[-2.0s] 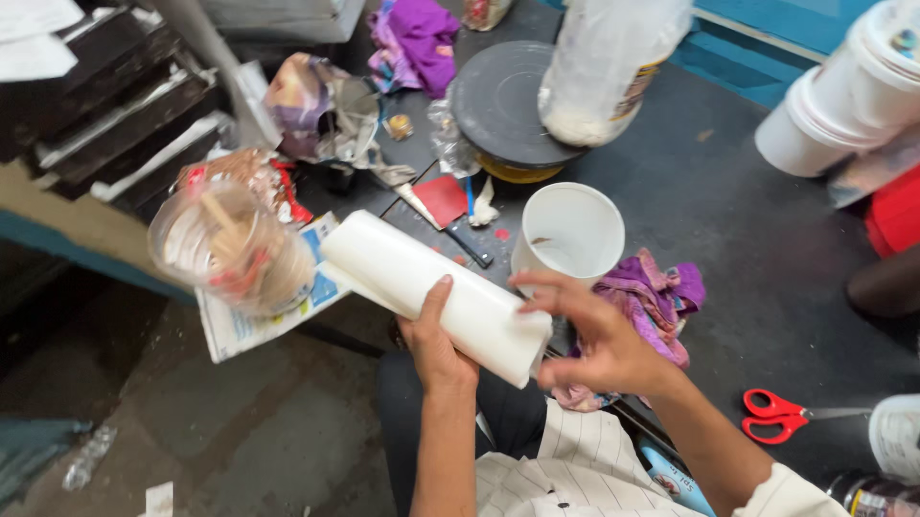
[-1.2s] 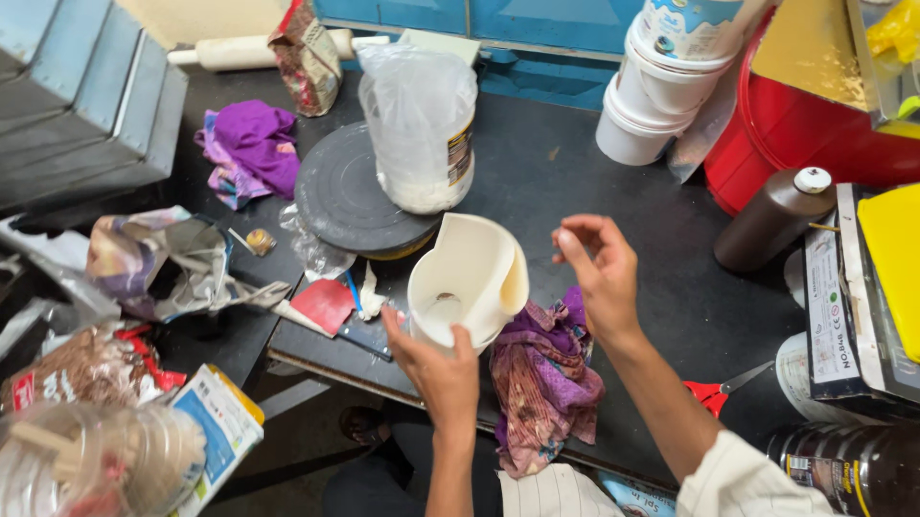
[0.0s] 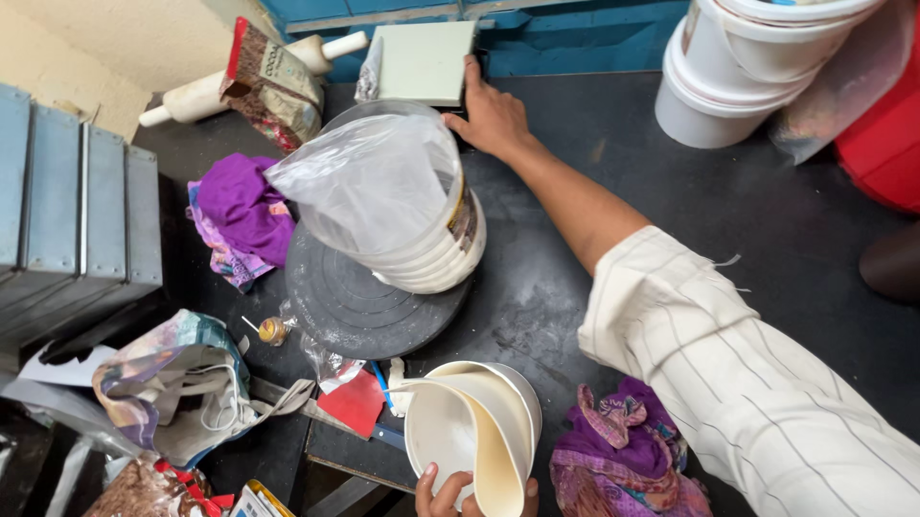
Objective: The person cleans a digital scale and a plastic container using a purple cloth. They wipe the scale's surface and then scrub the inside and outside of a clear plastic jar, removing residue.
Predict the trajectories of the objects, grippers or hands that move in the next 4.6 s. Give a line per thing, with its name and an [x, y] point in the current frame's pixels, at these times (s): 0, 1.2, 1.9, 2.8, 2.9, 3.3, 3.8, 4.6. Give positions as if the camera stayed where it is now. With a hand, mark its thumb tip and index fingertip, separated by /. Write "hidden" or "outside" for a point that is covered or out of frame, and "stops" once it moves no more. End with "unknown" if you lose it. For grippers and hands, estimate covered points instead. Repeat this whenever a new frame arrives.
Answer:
white plastic tub: [469, 435] [465, 433] [459, 438] [447, 454] [449, 454] [453, 443] [465, 476] [473, 444]
digital scale: [421, 66] [575, 104] [564, 108] stops
pink and purple patterned cloth: [625, 460] [625, 460] [625, 460] [599, 495] [621, 444] [611, 98] [613, 111] [616, 184]
left hand: [529, 477]/[487, 478] [523, 468]/[486, 492] [520, 472]/[479, 492] [507, 489]/[469, 515] [508, 487]/[471, 512] [508, 477]/[472, 504] outside [519, 480]/[492, 503]
right hand: [443, 120]/[468, 50] [614, 145]/[624, 80] [476, 227]/[459, 178] [625, 436]/[611, 403] [677, 366]/[669, 334] outside [526, 138]/[525, 68] [581, 215]/[579, 186]

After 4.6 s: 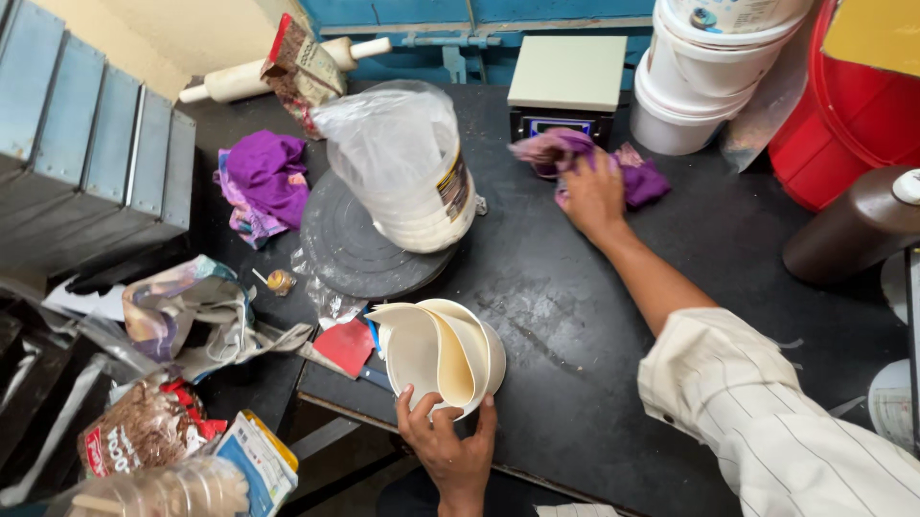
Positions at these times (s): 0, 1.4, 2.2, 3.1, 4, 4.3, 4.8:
white plastic tub: [446, 362] [446, 363] [443, 353] [440, 338] [431, 316] [437, 315] [426, 322]
digital scale: [566, 86] [566, 86] [567, 84] [608, 244] [556, 283] [556, 283] [585, 279]
pink and purple patterned cloth: [592, 167] [571, 180] [592, 188] [624, 379] [610, 335] [642, 369] [657, 330]
left hand: [483, 396]/[456, 411] [486, 394]/[452, 407] [484, 388]/[451, 402] [478, 379]/[447, 394] [464, 359]/[433, 374] [460, 367]/[424, 367] [526, 331]/[528, 322]
right hand: [561, 192]/[560, 166] [552, 169]/[529, 148] [585, 161]/[601, 123] [610, 355]/[619, 329] [544, 335]/[509, 303] [692, 293]/[686, 254] [679, 283]/[672, 268]

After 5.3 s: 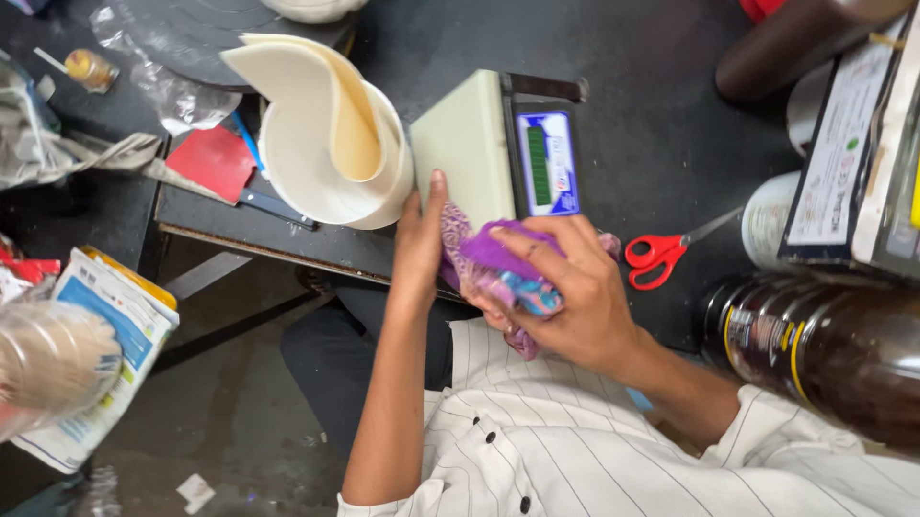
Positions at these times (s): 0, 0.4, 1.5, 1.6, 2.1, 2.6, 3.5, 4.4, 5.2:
digital scale: [492, 155] [478, 176] [493, 166] [493, 164] [524, 137] [484, 56] [498, 62] outside outside
pink and purple patterned cloth: [510, 273] [610, 232] [636, 200] [629, 216] [587, 241] [571, 142] [623, 194] [623, 194] [672, 167]
left hand: [432, 174]/[431, 183] [429, 174]/[432, 184] [456, 163]/[449, 182] [454, 161]/[438, 180] [507, 153]/[460, 167] [411, 105]/[421, 120] [460, 212]/[454, 203] [449, 210]/[446, 202] [448, 215]/[444, 206]
right hand: [498, 301]/[499, 232] [627, 200]/[641, 146] [626, 221]/[621, 160] [585, 259]/[585, 202] [598, 236]/[607, 197] [591, 97]/[607, 87] [531, 85]/[542, 82] outside [619, 125]/[663, 46]

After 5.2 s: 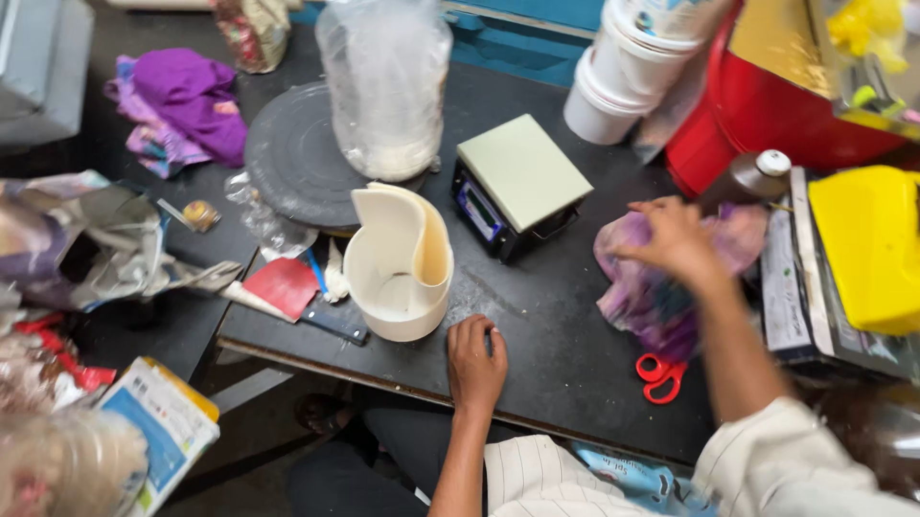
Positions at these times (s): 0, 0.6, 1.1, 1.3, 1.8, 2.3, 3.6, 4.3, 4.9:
rolled cream sheet: [407, 240] [407, 240] [407, 240] [407, 240] [407, 240] [407, 240] [407, 240] [395, 251] [593, 155]
white plastic tub: [398, 281] [398, 281] [398, 281] [398, 281] [398, 281] [398, 281] [398, 281] [396, 301] [537, 206]
digital scale: [520, 184] [499, 123] [513, 70] [515, 65] [517, 76] [492, 117] [512, 79] stops
pink and purple patterned cloth: [668, 280] [653, 258] stops
clear jar of wooden sticks: [69, 464] [69, 464] [69, 464] [69, 464] [69, 464] [69, 464] [69, 464] outside [88, 380]
left hand: [494, 331]/[491, 324] [495, 335]/[491, 329] [502, 332]/[496, 325] [502, 331]/[497, 324] [499, 330]/[494, 324] [494, 332]/[490, 328] [484, 328]/[478, 321] outside [153, 418]/[125, 433]
right hand: [618, 259]/[636, 208] [508, 171]/[525, 119] [540, 114]/[538, 63] [532, 112]/[537, 53] [532, 103]/[544, 44] [517, 111]/[528, 95] [439, 349]/[410, 301] [431, 355]/[427, 313] [550, 229]/[573, 213]

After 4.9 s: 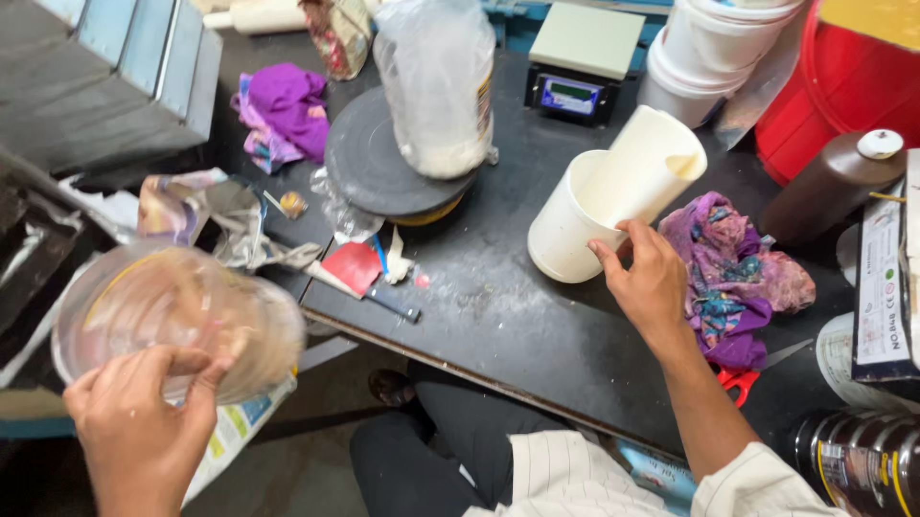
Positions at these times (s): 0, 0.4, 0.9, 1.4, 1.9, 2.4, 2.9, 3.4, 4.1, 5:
rolled cream sheet: [650, 169] [714, 179] [701, 184] [720, 185] [675, 197] [733, 112] [551, 145] [540, 140] [521, 121] [578, 72]
white plastic tub: [586, 218] [642, 214] [658, 219] [662, 223] [629, 241] [643, 195] [508, 230] [503, 221] [520, 190] [561, 135]
clear ribbed jar with plastic bag: [437, 86] [437, 86] [437, 86] [437, 86] [474, 123] [471, 239] [474, 308] [474, 308] [474, 308] [503, 251]
clear jar of wooden sticks: [180, 327] [599, 50] outside [600, 48] [600, 48] [600, 48] hidden hidden hidden hidden
left hand: [219, 365]/[198, 373] [561, 97]/[544, 71] outside [561, 2]/outside [476, 147]/[455, 138] [467, 300]/[461, 292] [466, 338]/[419, 318] [427, 353]/[397, 342] [457, 361]/[437, 347] [506, 217]/[476, 178]
right hand: [592, 243]/[620, 229] [659, 248]/[684, 232] [658, 266]/[676, 245] [663, 273]/[687, 247] [641, 281]/[667, 260] [682, 223]/[724, 220] [547, 242]/[564, 213] [538, 238]/[540, 210] [582, 212]/[578, 189] [563, 224]/[559, 180]

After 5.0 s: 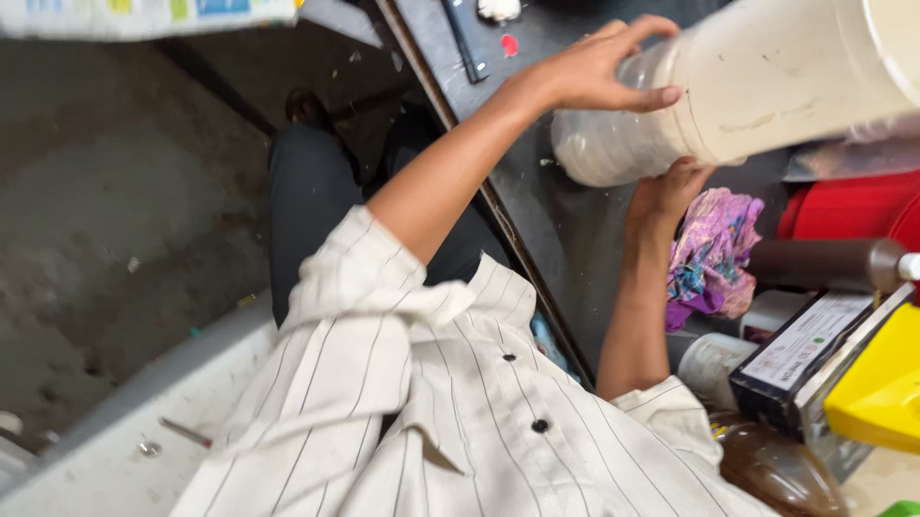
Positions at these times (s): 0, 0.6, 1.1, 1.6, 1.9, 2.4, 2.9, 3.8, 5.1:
rolled cream sheet: [903, 36] hidden hidden outside outside outside outside outside outside
white plastic tub: [783, 79] [634, 41] [654, 15] [712, 2] [717, 14] outside outside outside outside
clear ribbed jar with plastic bag: [615, 129] [569, 135] [555, 154] [575, 138] [584, 138] [585, 154] [593, 166] [612, 123] [561, 131]
left hand: [674, 103]/[674, 31] [621, 80]/outside [635, 27]/outside [653, 56]/[630, 12] [654, 88]/[651, 17] [656, 76]/[626, 61] [632, 66]/[620, 66] outside [559, 83]/[535, 39]
right hand: [699, 161]/[717, 117] [702, 97]/[633, 46] [672, 126]/[605, 82] [670, 129]/[627, 87] [666, 138]/[628, 95] [647, 104]/[612, 101] [703, 221]/[719, 219] [588, 166]/[651, 141] [643, 200]/[712, 176]

